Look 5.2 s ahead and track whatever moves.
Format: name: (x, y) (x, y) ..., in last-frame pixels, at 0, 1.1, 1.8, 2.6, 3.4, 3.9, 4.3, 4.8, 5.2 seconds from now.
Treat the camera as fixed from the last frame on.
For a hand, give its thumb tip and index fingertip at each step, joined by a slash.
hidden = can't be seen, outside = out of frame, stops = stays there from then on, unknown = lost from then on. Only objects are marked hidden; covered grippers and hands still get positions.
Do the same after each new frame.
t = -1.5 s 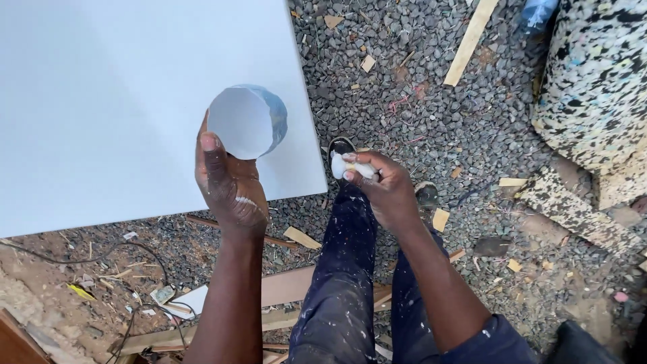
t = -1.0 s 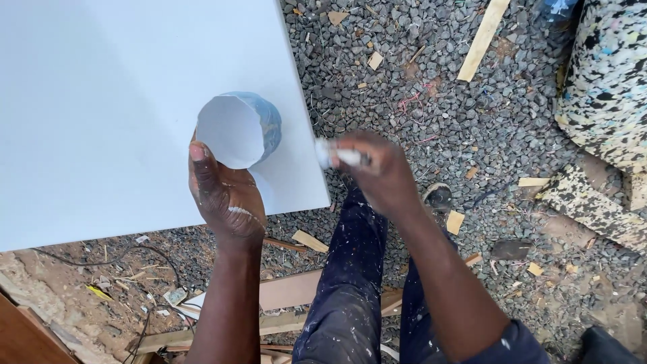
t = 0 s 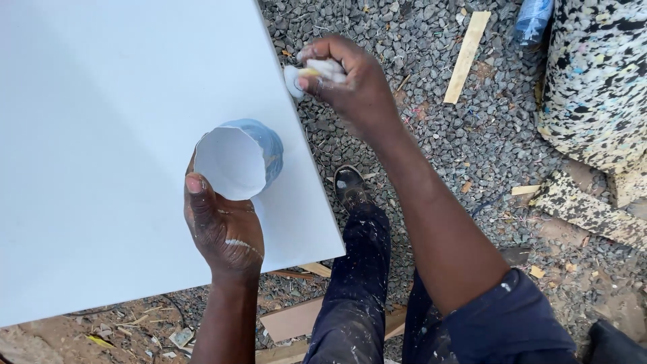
blue cut-off plastic paint cup: (238, 159) (427, 205) (455, 205) (453, 193) (461, 178) (406, 129) (391, 59) outside outside
white paint-soaked sponge wad: (310, 76) (513, 246) (473, 216) (478, 233) (495, 223) (434, 181) (435, 122) outside outside
left hand: (192, 180)/(209, 137) (411, 227)/(385, 178) (453, 236)/(432, 174) (449, 206)/(426, 162) (455, 191)/(423, 144) (386, 141)/(366, 99) (365, 69)/(349, 38) outside outside
right hand: (294, 83)/(302, 60) (511, 265)/(515, 222) (485, 215)/(471, 193) (484, 242)/(462, 233) (478, 239)/(476, 216) (419, 194)/(415, 174) (415, 132)/(406, 124) (581, 1)/outside outside

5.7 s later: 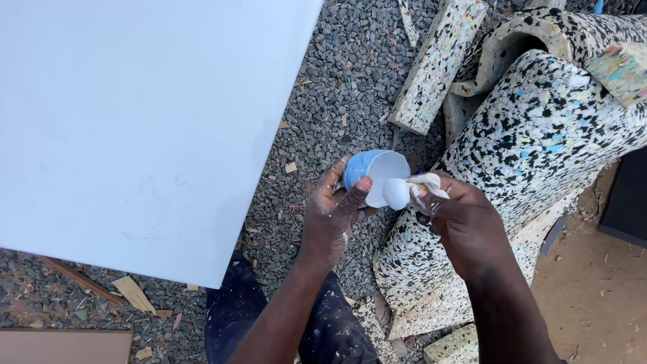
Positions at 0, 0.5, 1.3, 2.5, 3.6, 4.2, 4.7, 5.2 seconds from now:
blue cut-off plastic paint cup: (377, 176) (377, 187) (378, 197) (365, 190) (367, 193) (368, 191) (372, 195) (373, 197)
white paint-soaked sponge wad: (412, 189) (405, 197) (390, 213) (381, 220) (394, 212) (397, 227) (385, 212) (407, 210)
left hand: (365, 184)/(350, 155) (366, 188)/(356, 163) (356, 194)/(366, 172) (336, 189)/(343, 164) (329, 176)/(360, 163) (327, 179)/(355, 163) (333, 183)/(365, 165) (329, 185)/(360, 165)
right hand: (416, 190)/(402, 184) (403, 204)/(405, 188) (395, 218)/(387, 198) (386, 219)/(373, 215) (383, 222)/(391, 200) (389, 234)/(400, 212) (384, 217)/(382, 193) (408, 223)/(415, 209)

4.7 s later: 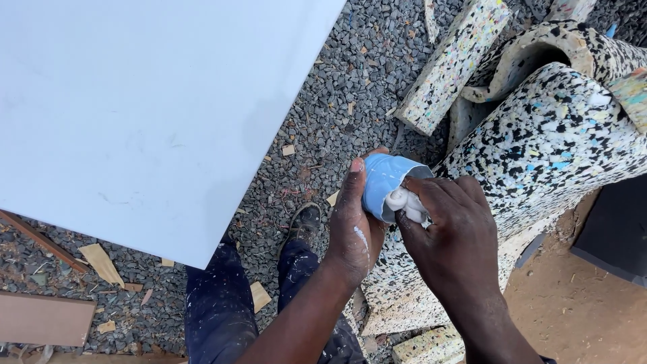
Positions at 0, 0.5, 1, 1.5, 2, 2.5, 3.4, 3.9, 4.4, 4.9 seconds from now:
blue cut-off plastic paint cup: (392, 184) (393, 186) (390, 185) (391, 191) (391, 192) (394, 193) (404, 193) (389, 190) (202, 101) (198, 69)
white paint-soaked sponge wad: (406, 204) (430, 205) (409, 214) (412, 215) (417, 224) (419, 233) (422, 223) (437, 228) (355, 146) (313, 99)
left hand: (354, 165)/(386, 151) (349, 166)/(380, 151) (348, 169)/(375, 152) (350, 175)/(376, 157) (349, 176)/(375, 156) (353, 175)/(380, 158) (363, 176)/(389, 158) (344, 174)/(373, 155) (148, 76)/(208, 67) (154, 40)/(209, 40)
right hand: (404, 209)/(406, 182) (430, 219)/(438, 205) (400, 227)/(408, 204) (425, 217)/(408, 205) (433, 221)/(413, 213) (436, 234)/(414, 218) (437, 223)/(423, 211) (456, 231)/(437, 214) (350, 155)/(354, 137) (304, 102)/(312, 91)

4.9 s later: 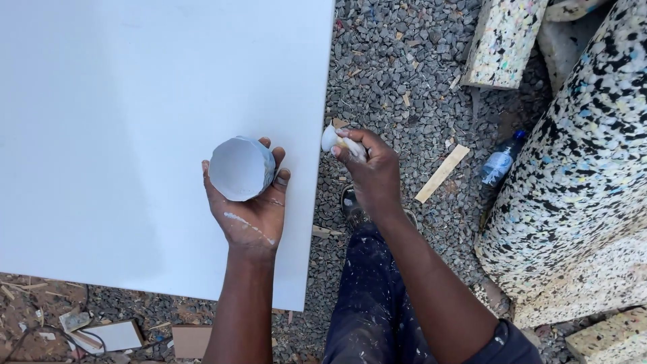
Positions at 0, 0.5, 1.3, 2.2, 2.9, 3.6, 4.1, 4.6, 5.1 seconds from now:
blue cut-off plastic paint cup: (242, 168) (234, 152) (251, 212) (250, 179) (255, 71) (250, 35) (228, 62) (223, 198) (265, 343)
white paint-soaked sponge wad: (341, 144) (335, 149) (352, 203) (335, 192) outside outside outside (334, 160) (337, 338)
left hand: (205, 167)/(242, 141) (201, 148)/(237, 122) (215, 213)/(248, 184) (212, 175)/(251, 150) (203, 51)/(252, 43) (203, 19)/(245, 4) (185, 52)/(222, 29) (179, 205)/(214, 167) (221, 359)/(258, 313)
right hand: (333, 151)/(339, 136) (328, 152)/(333, 144) (347, 212)/(348, 199) (326, 191)/(330, 186) outside outside outside (333, 166)/(328, 159) (336, 353)/(322, 331)

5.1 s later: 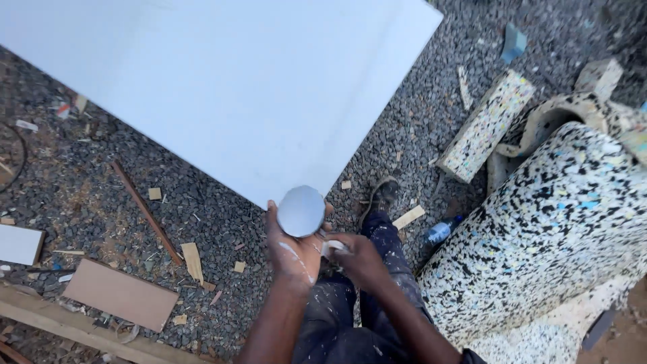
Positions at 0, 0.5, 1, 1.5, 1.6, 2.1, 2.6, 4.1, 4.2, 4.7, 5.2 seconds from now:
blue cut-off plastic paint cup: (301, 211) (392, 302) outside outside outside outside outside outside outside outside outside
white paint-soaked sponge wad: (334, 248) outside outside outside outside outside outside outside outside outside outside
left hand: (272, 203)/(300, 194) (339, 285)/(382, 264) (344, 362)/(403, 350) outside/(396, 354) outside/(397, 360) outside outside outside/(391, 353) outside/(394, 346) outside/(380, 307) outside/(418, 355)
right hand: (330, 256)/(322, 241) outside outside outside outside outside outside outside outside outside outside

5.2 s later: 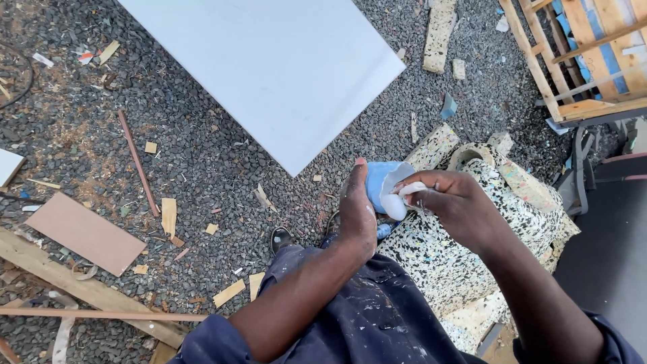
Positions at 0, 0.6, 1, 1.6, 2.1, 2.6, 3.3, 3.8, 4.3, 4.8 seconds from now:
blue cut-off plastic paint cup: (388, 185) (396, 182) (394, 173) (408, 138) (389, 126) (381, 123) (367, 147) (356, 156) (343, 162) (303, 199)
white paint-soaked sponge wad: (401, 199) (412, 187) (409, 175) (448, 143) (409, 94) (411, 77) (407, 80) (409, 82) (382, 104) (338, 147)
left hand: (363, 156)/(379, 169) (371, 149)/(391, 166) (372, 144)/(386, 156) (396, 110)/(381, 119) (379, 111)/(392, 120) (373, 110)/(383, 119) (358, 134)/(369, 141) (347, 145)/(358, 150) (334, 152)/(345, 156) (292, 190)/(304, 188)
right hand: (404, 190)/(386, 192) (421, 182)/(399, 180) (418, 171)/(399, 173) (454, 136)/(441, 137) (409, 93)/(408, 92) (410, 77)/(410, 76) (407, 76)/(404, 79) (409, 78)/(408, 81) (381, 103)/(381, 102) (335, 147)/(337, 144)

